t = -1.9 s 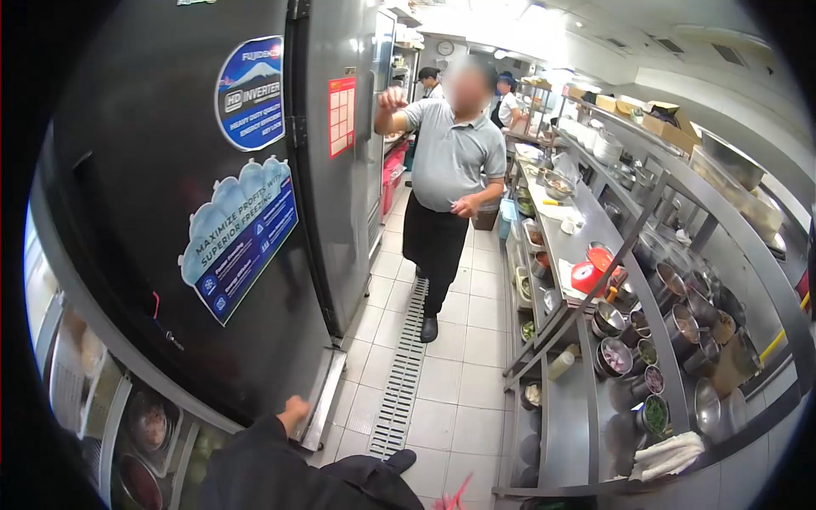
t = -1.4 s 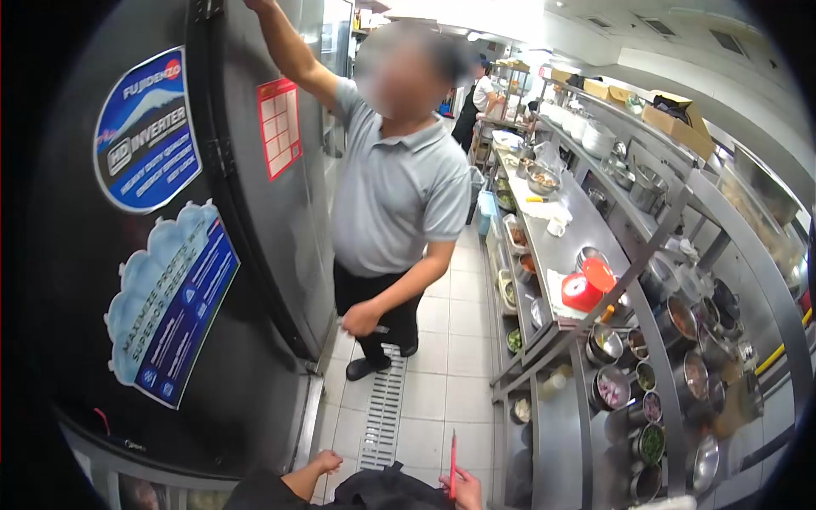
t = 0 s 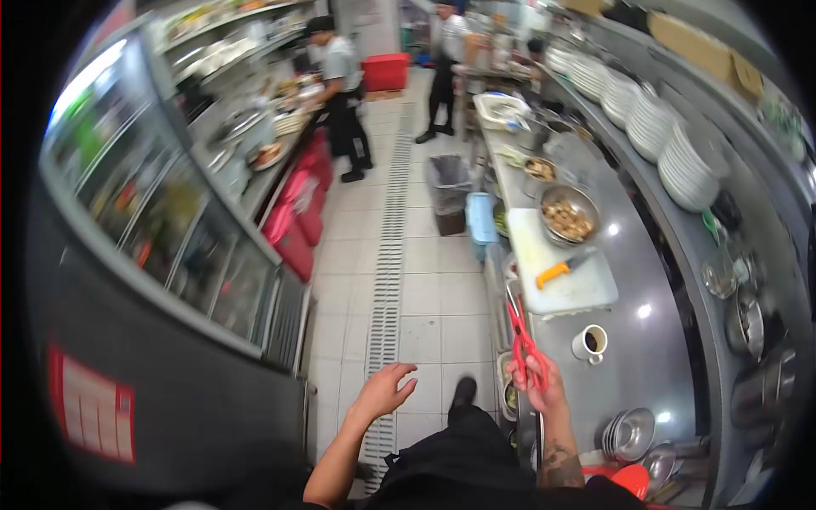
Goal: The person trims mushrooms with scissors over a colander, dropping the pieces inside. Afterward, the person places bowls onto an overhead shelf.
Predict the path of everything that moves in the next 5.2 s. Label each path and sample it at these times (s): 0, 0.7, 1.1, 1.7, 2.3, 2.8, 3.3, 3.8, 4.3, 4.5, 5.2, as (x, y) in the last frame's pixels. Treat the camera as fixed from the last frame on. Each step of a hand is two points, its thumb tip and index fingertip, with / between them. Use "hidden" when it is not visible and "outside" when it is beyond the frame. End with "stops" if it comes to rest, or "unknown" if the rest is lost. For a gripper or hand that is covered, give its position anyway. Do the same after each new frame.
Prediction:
red-handled scissors: (522, 339) (598, 246) (558, 221) (551, 198) (551, 202) (546, 208) (549, 214) (552, 224) (557, 222) (559, 218) (551, 205)
brown mushroom: hidden hidden hidden (568, 190) (564, 190) (554, 172) hidden hidden hidden hidden hidden
brown mushroom: hidden hidden hidden hidden hidden hidden hidden hidden (562, 213) (561, 204) (561, 195)
left hand: (415, 383)/(415, 370) (569, 201)/(576, 199) (572, 209)/(577, 211) (570, 187)/(570, 188) (568, 188)/(566, 190) (557, 169)/(558, 170) (555, 174)/(556, 172) (556, 193)/(563, 196) (548, 208)/(557, 209) (558, 204)/(565, 204) (558, 192)/(565, 196)
right hand: (529, 357)/(516, 349) (590, 245)/(600, 247) (549, 217)/(566, 227) (536, 198)/(559, 204) (537, 204)/(559, 206) (533, 207)/(550, 211) (536, 211)/(554, 218) (540, 221)/(557, 230) (546, 224)/(563, 228) (547, 222)/(565, 223) (537, 209)/(561, 209)

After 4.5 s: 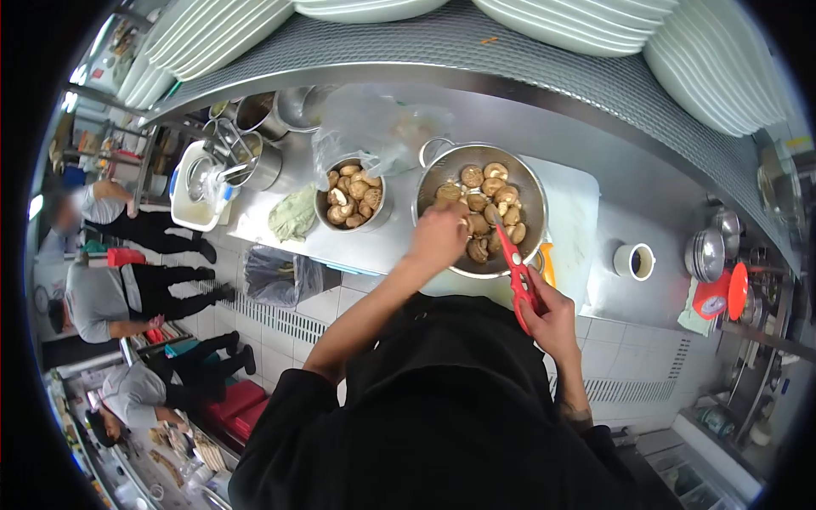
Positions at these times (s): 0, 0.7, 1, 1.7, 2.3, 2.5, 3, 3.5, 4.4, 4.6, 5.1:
red-handled scissors: (516, 269) (498, 284) (491, 284) (489, 284) (518, 280) (519, 278) (518, 280) (507, 281) (524, 282) (522, 280) (509, 284)
brown mushroom: (464, 224) (465, 234) (457, 233) (456, 237) (430, 202) (430, 208) (432, 223) (434, 239) (325, 195) hidden hidden
brown mushroom: (449, 193) (449, 193) (449, 193) (449, 193) (449, 193) (452, 192) (463, 192) (472, 215) hidden hidden hidden
left hand: (462, 230)/(463, 214) (462, 242)/(463, 220) (460, 238)/(453, 222) (455, 242)/(455, 229) (433, 193)/(441, 189) (454, 187)/(451, 179) (457, 195)/(464, 179) (460, 228)/(463, 201) (334, 201)/(321, 186) (322, 195)/(317, 195) (333, 199)/(321, 206)
right hand: (523, 301)/(532, 266) (505, 319)/(518, 273) (494, 320)/(507, 279) (492, 317)/(507, 271) (517, 310)/(529, 272) (521, 308)/(534, 270) (518, 314)/(533, 271) (510, 316)/(524, 267) (524, 314)/(536, 276) (524, 313)/(536, 274) (512, 320)/(524, 279)

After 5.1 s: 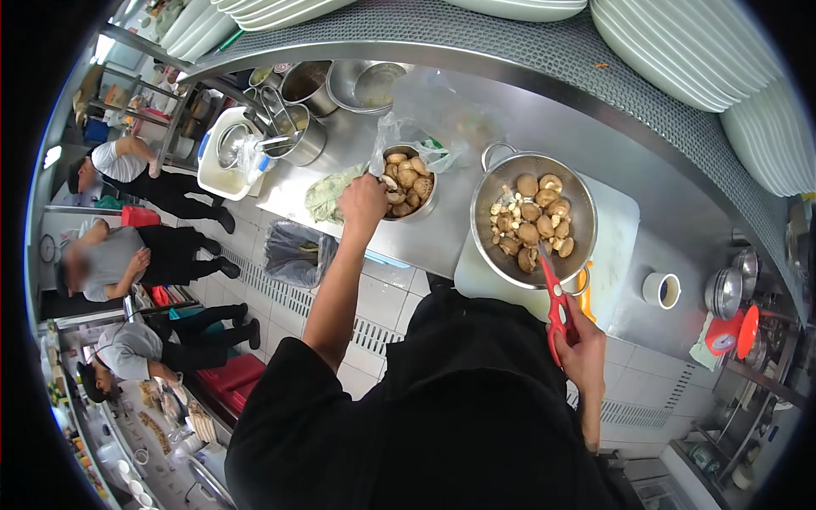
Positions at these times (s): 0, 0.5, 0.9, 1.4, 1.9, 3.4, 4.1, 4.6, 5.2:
red-handled scissors: (556, 297) (556, 296) (562, 295) (562, 297) (574, 293) (560, 295) (571, 297) (569, 296) (561, 297)
brown mushroom: hidden hidden hidden hidden hidden (507, 223) (403, 176) hidden hidden
left hand: (382, 185)/(368, 190) (386, 195)/(380, 185) (396, 195)/(386, 200) (392, 207)/(392, 204) (498, 223)/(495, 216) (501, 211)/(504, 204) (406, 171)/(404, 167) (509, 232)/(508, 223) (523, 249)/(527, 223)
right hand: (554, 332)/(571, 294) (557, 329)/(572, 291) (560, 327)/(575, 291) (559, 329)/(576, 294) (567, 324)/(588, 293) (554, 331)/(572, 291) (570, 331)/(587, 296) (569, 327)/(581, 291) (559, 334)/(576, 292)

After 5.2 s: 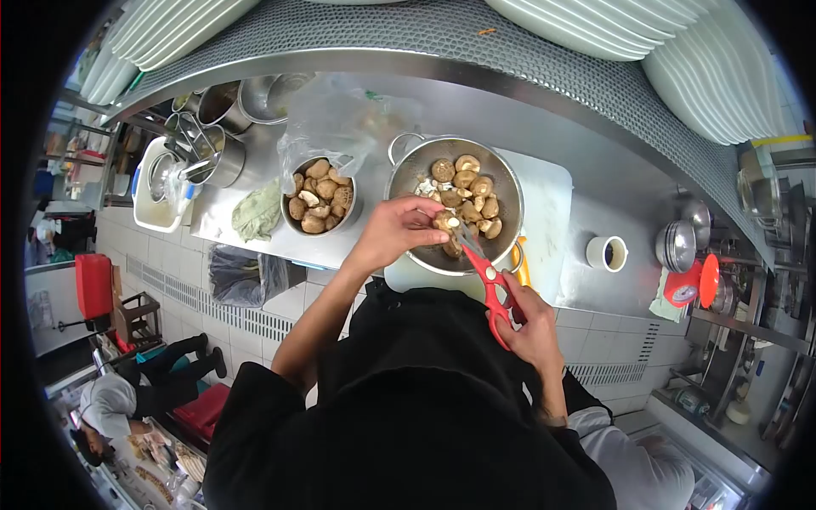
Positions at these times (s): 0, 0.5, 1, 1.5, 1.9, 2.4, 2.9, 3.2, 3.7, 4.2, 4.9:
red-handled scissors: (491, 279) (485, 285) (502, 281) (507, 280) (496, 286) (480, 281) (506, 273) (505, 274) (509, 274) (491, 282) (482, 281)
brown mushroom: (446, 223) (447, 245) (313, 199) hidden hidden hidden hidden hidden hidden hidden hidden
brown mushroom: hidden hidden hidden hidden (450, 220) (441, 235) (322, 188) hidden hidden hidden hidden
left hand: (441, 236)/(442, 210) (449, 257)/(448, 237) (327, 206)/(323, 190) (432, 240)/(439, 229) (447, 214)/(447, 208) (445, 227)/(443, 225) (330, 182)/(323, 171) (332, 177)/(329, 176) (454, 211)/(451, 191) (449, 245)/(453, 210) (440, 251)/(445, 219)
right hand: (496, 317)/(506, 271) (490, 322)/(496, 279) (504, 313)/(515, 273) (509, 312)/(521, 274) (500, 322)/(516, 279) (488, 319)/(496, 274) (506, 309)/(519, 269) (506, 310)/(521, 271) (509, 311)/(526, 272) (492, 319)/(504, 273) (491, 318)/(497, 275)

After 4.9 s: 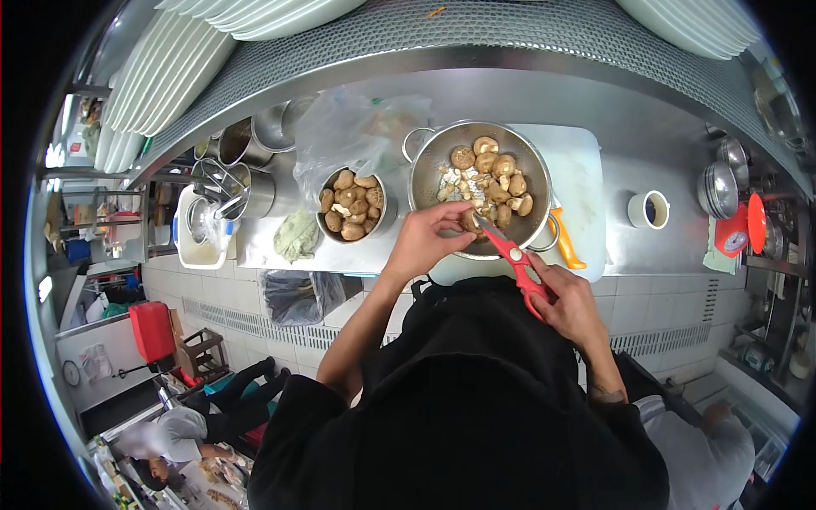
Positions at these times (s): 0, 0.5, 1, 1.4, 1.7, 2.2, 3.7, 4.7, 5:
red-handled scissors: (518, 260) (536, 254) (532, 256) (536, 249) (543, 247) (526, 256) (540, 245) (549, 247) (565, 245)
brown mushroom: (471, 219) (326, 188) hidden hidden hidden hidden hidden hidden hidden
brown mushroom: (479, 226) (479, 226) (479, 226) (478, 221) (476, 216) (473, 205) (326, 216) hidden hidden
left hand: (470, 237)/(469, 204) (336, 189)/(327, 173) (334, 181)/(331, 175) (480, 226)/(472, 216) (478, 217)/(478, 186) (469, 215)/(473, 191) (337, 216)/(320, 212) (364, 220)/(366, 214) (481, 289)/(485, 282)
right hand: (533, 297)/(531, 252) (544, 291)/(551, 247) (542, 291)/(549, 248) (543, 285)/(550, 245) (551, 283)/(560, 242) (542, 294)/(543, 246) (547, 280)/(553, 237) (557, 283)/(565, 241) (567, 275)/(579, 235)

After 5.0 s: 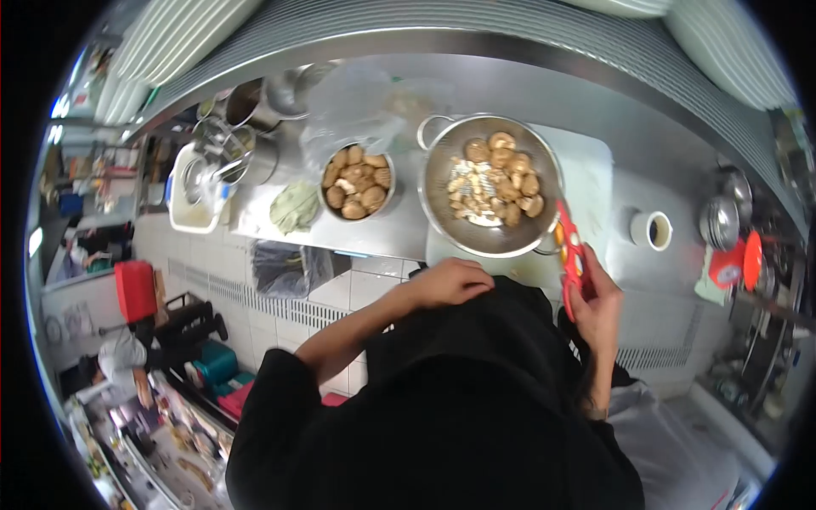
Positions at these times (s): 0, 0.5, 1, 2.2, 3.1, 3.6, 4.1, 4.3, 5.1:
red-handled scissors: (571, 252) (571, 260) (579, 252) (536, 263) (527, 269) (524, 266) (542, 256) (541, 255) (536, 251)
brown mushroom: hidden hidden (504, 186) (496, 208) (488, 218) (476, 224) (312, 225) (320, 204) hidden
left hand: (481, 284)/(486, 278) (506, 287)/(514, 280) (511, 203)/(502, 190) (486, 202)/(491, 195) (480, 210)/(483, 204) (477, 217)/(477, 212) (316, 226)/(313, 214) (322, 216)/(314, 201) (342, 208)/(335, 203)
right hand: (569, 283)/(586, 246) (569, 292)/(586, 254) (576, 286)/(595, 250) (541, 302)/(548, 256) (535, 307)/(540, 259) (535, 303)/(535, 264) (545, 289)/(553, 250) (544, 284)/(550, 246) (544, 280)/(548, 242)

